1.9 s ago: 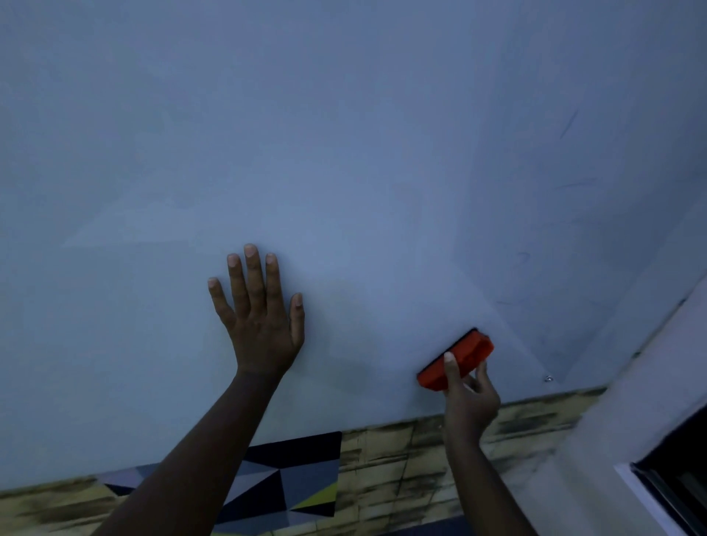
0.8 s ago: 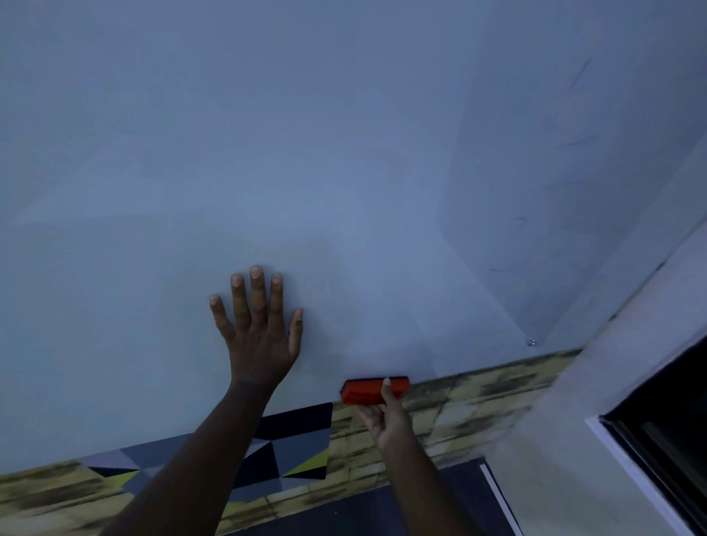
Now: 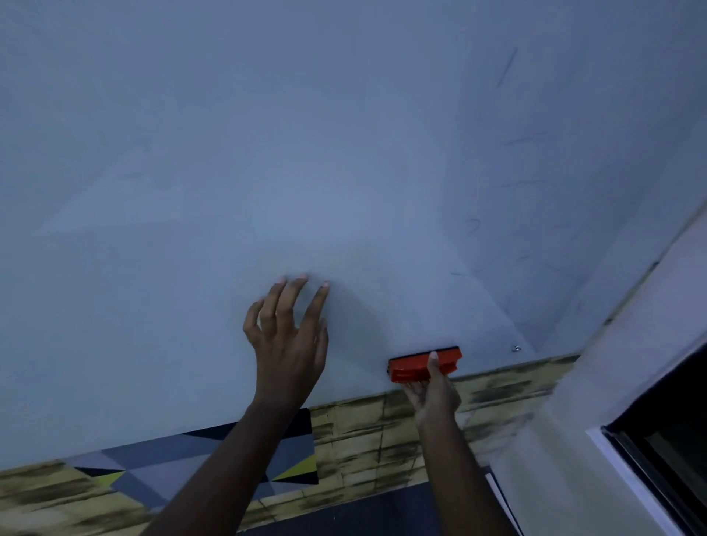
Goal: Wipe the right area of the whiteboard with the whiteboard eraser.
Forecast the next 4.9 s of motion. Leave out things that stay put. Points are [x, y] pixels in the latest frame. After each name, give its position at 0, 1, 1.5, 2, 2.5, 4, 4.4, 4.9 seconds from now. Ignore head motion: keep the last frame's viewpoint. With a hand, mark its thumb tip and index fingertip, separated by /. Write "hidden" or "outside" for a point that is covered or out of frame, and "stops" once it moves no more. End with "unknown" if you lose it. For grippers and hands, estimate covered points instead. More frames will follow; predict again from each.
red whiteboard eraser: [424, 365] [449, 296] [462, 369] [489, 267] [470, 235] [689, 34] [454, 151] outside
left hand: [315, 316]/[314, 283] [348, 280]/[347, 246] [354, 283]/[354, 248] [355, 284]/[354, 249] [351, 278]/[352, 244] [371, 188]/[357, 130] [359, 132]/[342, 69] outside
right hand: [428, 358]/[424, 369] [450, 293]/[485, 284] [467, 361]/[464, 370] [474, 264]/[508, 252] [451, 248]/[494, 212] [674, 21]/outside [447, 182]/[473, 107] outside

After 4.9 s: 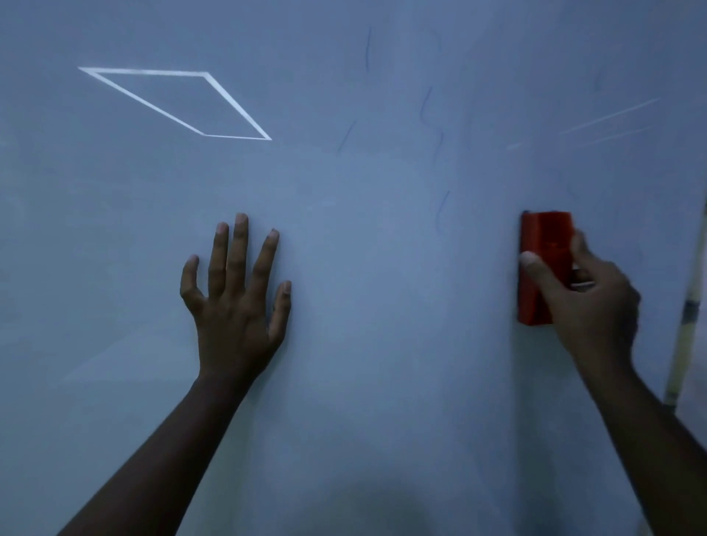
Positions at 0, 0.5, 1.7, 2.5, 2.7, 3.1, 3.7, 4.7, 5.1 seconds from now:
red whiteboard eraser: [546, 266] [342, 270] [311, 148] [366, 3] outside outside outside outside outside
left hand: [276, 281]/[259, 233] [275, 283]/[258, 233] [246, 173]/[221, 108] [251, 81]/[230, 6] [252, 80]/[230, 9] [251, 81]/[231, 4] [287, 75]/outside [483, 73]/[470, 12] [481, 75]/[470, 11]
right hand: [532, 256]/[582, 231] [328, 286]/[359, 233] [301, 157]/[326, 95] outside outside outside outside outside outside

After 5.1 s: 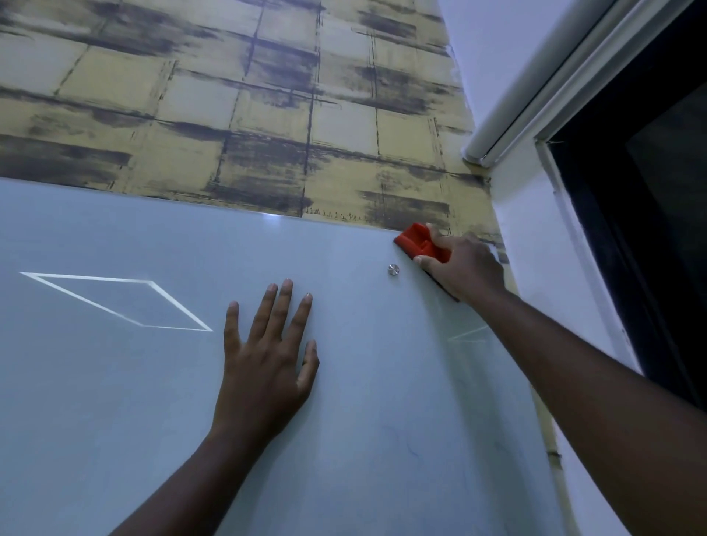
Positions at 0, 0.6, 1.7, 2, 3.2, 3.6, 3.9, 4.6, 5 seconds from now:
red whiteboard eraser: [429, 254] [379, 244] [397, 406] [507, 371] [523, 485] outside outside outside outside
left hand: [307, 345]/[298, 297] [304, 347]/[295, 300] [301, 382]/[289, 328] [298, 403]/[286, 347] [292, 494]/[276, 429] [291, 507]/[275, 442] outside/[271, 468] outside/[269, 492] outside/[263, 526]
right hand: [425, 255]/[440, 226] [388, 256]/[384, 216] [398, 427]/[390, 369] [500, 386]/[512, 342] [515, 505]/[534, 446] outside/[375, 524] outside/[433, 494] outside/[427, 524] outside

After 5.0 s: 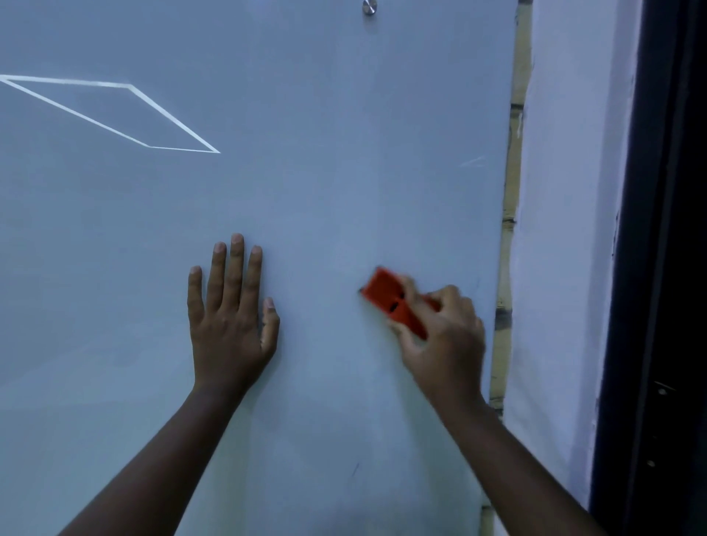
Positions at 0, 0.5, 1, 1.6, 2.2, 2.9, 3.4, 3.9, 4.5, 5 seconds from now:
red whiteboard eraser: [399, 303] [389, 320] [392, 366] [387, 404] [461, 448] outside [436, 522] outside outside outside
left hand: [259, 299]/[242, 251] [259, 329]/[243, 282] [260, 375]/[245, 329] [261, 406]/[247, 364] [264, 440]/[249, 399] [266, 480]/[251, 439] [267, 509]/[253, 467] [269, 521]/[251, 480] outside/[255, 499] outside/[256, 510]
right hand: [408, 322]/[424, 274] [379, 342]/[405, 298] [395, 388]/[416, 341] [370, 434]/[395, 390] [439, 458]/[479, 435] outside/[337, 529] [432, 524]/[464, 521] outside outside outside

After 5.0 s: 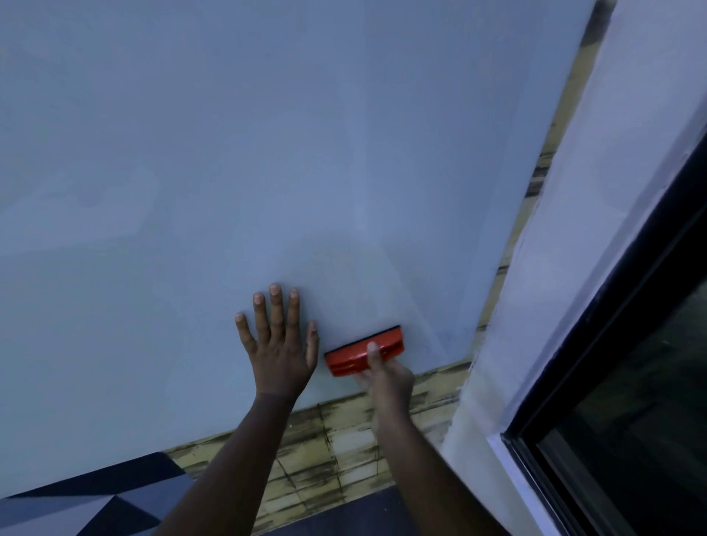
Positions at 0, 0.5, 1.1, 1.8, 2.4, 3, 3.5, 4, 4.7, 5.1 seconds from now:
red whiteboard eraser: [365, 351] [429, 373] [351, 390] [406, 337] [425, 377] [293, 372] [228, 302] [250, 405] [363, 404] [462, 448]
left hand: [308, 321]/[282, 289] [318, 327]/[285, 295] [302, 347]/[280, 311] [318, 353]/[281, 323] [258, 382]/[241, 344] [150, 426]/[161, 370] [135, 413]/[129, 367] [142, 416]/[132, 377] [148, 437]/[75, 374] outside
right hand: [375, 346]/[373, 357] [437, 368]/[430, 378] [356, 391]/[349, 399] [411, 332]/[413, 332] [425, 378]/[422, 385] [296, 361]/[299, 365] [209, 324]/[249, 292] [254, 430]/[266, 393] [358, 436]/[391, 385] [446, 502]/[516, 418]

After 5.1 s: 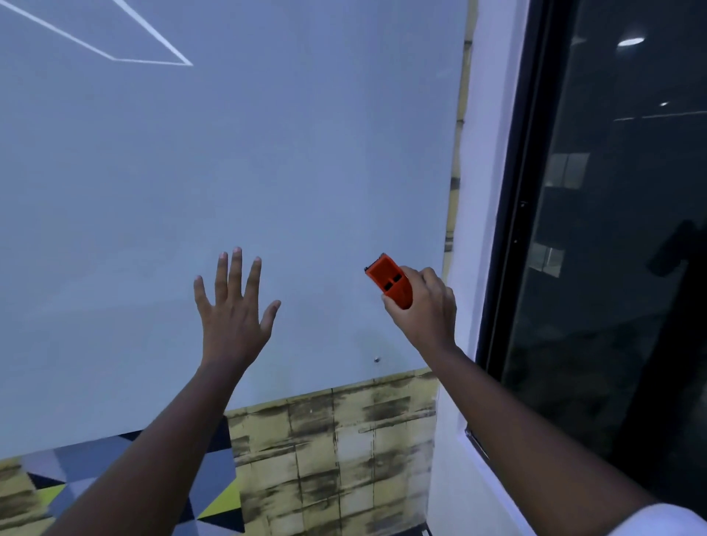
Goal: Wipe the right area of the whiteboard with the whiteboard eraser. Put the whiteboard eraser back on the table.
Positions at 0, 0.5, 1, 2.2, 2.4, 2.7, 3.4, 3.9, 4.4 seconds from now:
red whiteboard eraser: [391, 282] [310, 200] [282, 124] outside outside outside [339, 26] [166, 110] outside
left hand: [271, 298]/[247, 258] [185, 223]/[156, 173] [163, 147]/[124, 84] outside outside outside [230, 34]/outside [12, 122]/outside unknown
right hand: [388, 297]/[404, 274] [304, 214]/[323, 185] [286, 153]/[301, 100] [327, 3]/outside outside [338, 10]/outside [344, 63]/outside [167, 147]/[163, 86] outside

